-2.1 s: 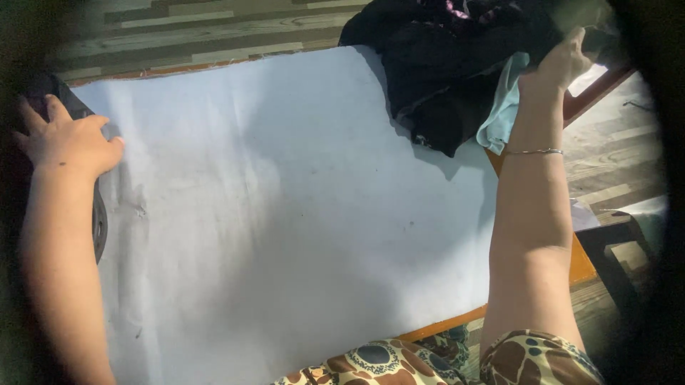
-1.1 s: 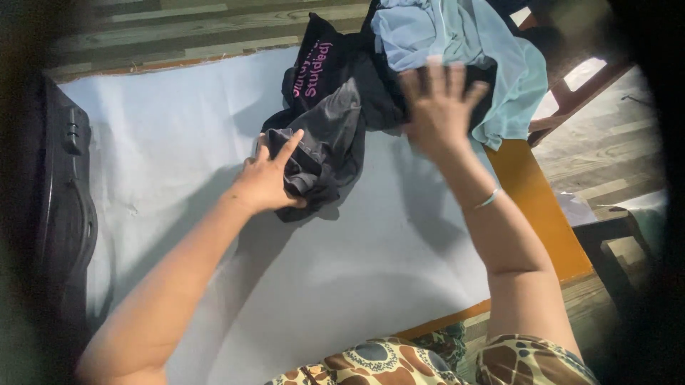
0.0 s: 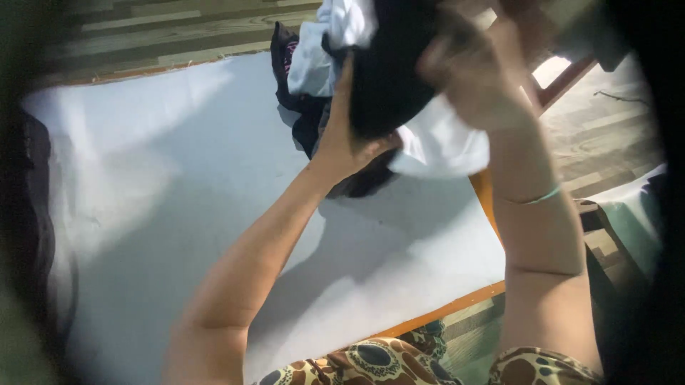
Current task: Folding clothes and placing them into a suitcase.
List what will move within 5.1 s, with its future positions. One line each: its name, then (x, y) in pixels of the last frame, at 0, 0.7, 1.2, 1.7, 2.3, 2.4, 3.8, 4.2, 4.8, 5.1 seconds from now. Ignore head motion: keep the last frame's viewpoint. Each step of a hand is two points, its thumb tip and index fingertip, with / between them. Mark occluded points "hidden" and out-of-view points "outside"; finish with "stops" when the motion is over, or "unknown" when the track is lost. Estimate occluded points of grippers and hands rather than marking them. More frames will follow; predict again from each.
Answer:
black sweatshirt: (391, 70) (364, 68) (221, 88) (202, 181) (196, 150) (161, 151) (174, 170) (331, 96) (269, 158) (273, 165)
light blue shirt: (439, 134) (443, 113) (427, 65) (357, 90) (444, 60) (433, 59) (437, 75) stops
left hand: (391, 145)/(342, 69) (324, 49)/(343, 36) outside/(14, 83) (151, 154)/(97, 92) (103, 151)/(114, 132) (37, 167)/(46, 150) unknown
right hand: (436, 74)/(432, 34) (421, 119)/(437, 57) (469, 102)/(485, 73) (400, 138)/(394, 79) (475, 69)/(481, 61) (461, 73)/(471, 55) (307, 163)/(298, 145) (349, 160)/(333, 131) (285, 297)/(244, 278) (381, 162)/(373, 154)

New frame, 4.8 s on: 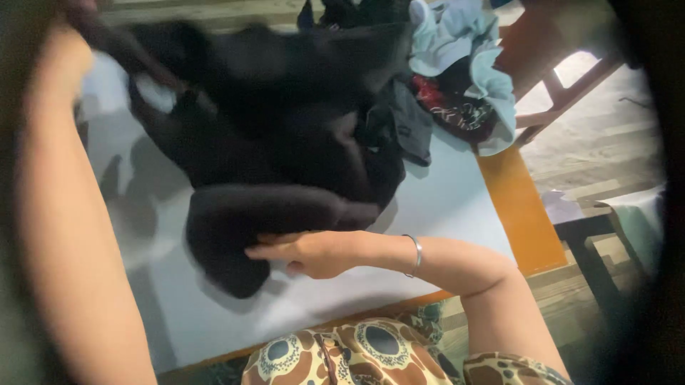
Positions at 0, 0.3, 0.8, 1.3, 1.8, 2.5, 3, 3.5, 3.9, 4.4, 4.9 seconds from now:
black sweatshirt: (284, 134) (286, 141) (275, 143) (291, 139) (286, 145) (289, 174) (290, 173) (264, 183) (274, 185) (272, 179) (272, 177)
left hand: (78, 55)/(80, 25) (234, 150)/(206, 115) (192, 159)/(188, 133) (238, 167)/(225, 127) (161, 188)/(159, 183) (215, 238)/(220, 196) (256, 161)/(253, 135) (301, 175)/(298, 150) stops
right hand: (293, 269)/(254, 247) (396, 144)/(388, 134) (404, 136)/(409, 104) (436, 182)/(436, 163) (432, 175)/(445, 138) (390, 166)/(381, 143) (407, 72)/(417, 13) (360, 206)/(333, 190) (350, 87)/(350, 75) (359, 3)/(358, 4) (370, 125)/(340, 88)

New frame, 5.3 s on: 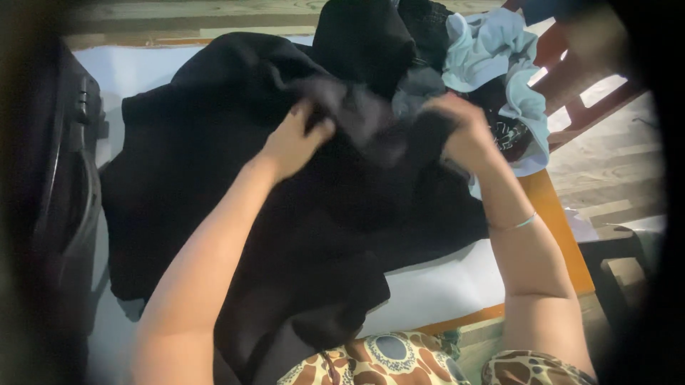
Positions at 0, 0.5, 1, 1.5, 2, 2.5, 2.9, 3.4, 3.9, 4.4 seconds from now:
black sweatshirt: (289, 187) (296, 168) (300, 167) (291, 164) (291, 164) (299, 177) (298, 138) (304, 144) (309, 172) (311, 170)
left hand: (325, 125)/(310, 90) (282, 157)/(275, 121) (263, 174)/(256, 142) (317, 221)/(320, 183) (219, 349)/(224, 285) (185, 330)/(186, 329) (96, 118)/(90, 115) (165, 219)/(138, 179) (167, 250)/(166, 236) (157, 246)/(158, 209)
right hand: (441, 129)/(427, 112) (471, 128)/(467, 125) (467, 153)/(467, 154) (378, 209)/(367, 178) (438, 253)/(415, 212) (488, 232)/(462, 219) (471, 159)/(471, 142) (480, 195)/(483, 160) (482, 202)/(469, 184) (481, 199)/(475, 173)

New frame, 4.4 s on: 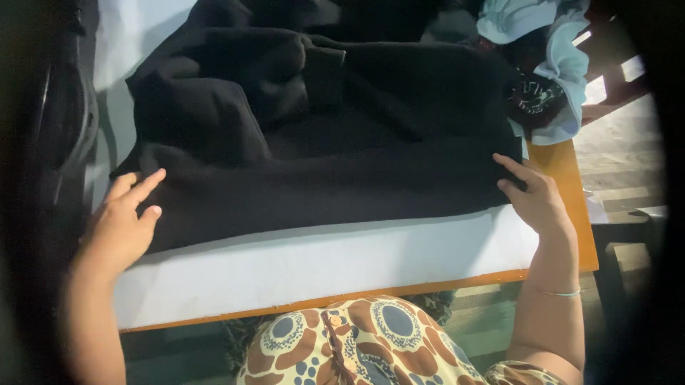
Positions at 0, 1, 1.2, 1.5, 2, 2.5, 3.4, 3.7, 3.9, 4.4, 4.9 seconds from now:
black sweatshirt: (321, 139) (324, 131) (326, 136) (323, 129) (321, 129) (307, 131) (313, 131) (313, 131) (317, 131) (317, 125) (325, 126)
left hand: (154, 209)/(155, 169) (268, 217)/(268, 179) (271, 216)/(271, 179) (270, 213)/(272, 175) (261, 218)/(238, 219) (233, 236)/(230, 231) (191, 222)/(202, 217) (224, 217)/(226, 204) (285, 175)/(287, 142) (299, 140)/(300, 107) (291, 108)/(287, 111)
right hand: (500, 183)/(497, 155) (337, 77)/(344, 38) (331, 63)/(332, 44) (536, 5)/outside (498, 180)/(494, 170) (477, 162)/(491, 154) (521, 144)/(509, 130) (505, 144)/(495, 155) (502, 141)/(486, 153) (500, 141)/(490, 147) (503, 149)/(503, 160)

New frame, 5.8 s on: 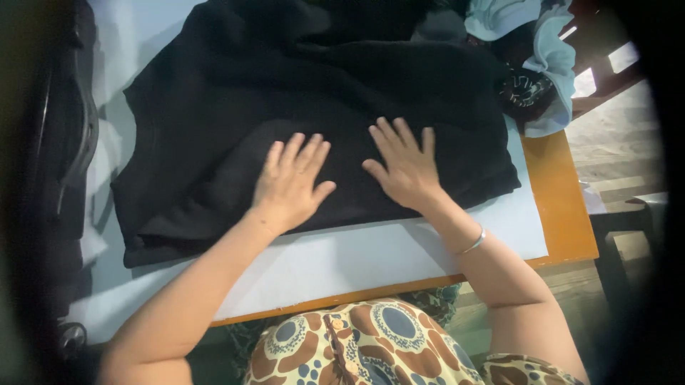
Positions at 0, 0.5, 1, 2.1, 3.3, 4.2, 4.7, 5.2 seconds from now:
left hand: (330, 184)/(322, 142) (196, 236)/(188, 188) (147, 235)/(157, 232) (318, 167)/(306, 128) stops
right hand: (366, 164)/(373, 127) (379, 152)/(387, 123) (380, 153)/(388, 123) (343, 162)/(346, 126) (349, 158)/(357, 124) (346, 160)/(352, 123) (347, 162)/(351, 125) (349, 159)/(358, 122)

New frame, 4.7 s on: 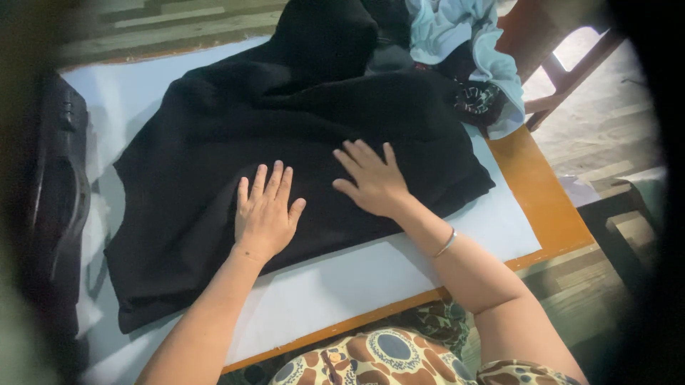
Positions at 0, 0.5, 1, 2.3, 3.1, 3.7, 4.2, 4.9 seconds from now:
left hand: (302, 200)/(287, 166) (302, 201)/(288, 166) (303, 201)/(288, 167) (304, 202)/(290, 167) (217, 265)/(201, 229) (305, 201)/(285, 163) stops
right hand: (332, 191)/(333, 157) (334, 188)/(339, 153) (336, 188)/(339, 153) (319, 215)/(315, 177) (322, 198)/(324, 162) (325, 198)/(322, 164) (322, 202)/(319, 164) (331, 199)/(331, 163)

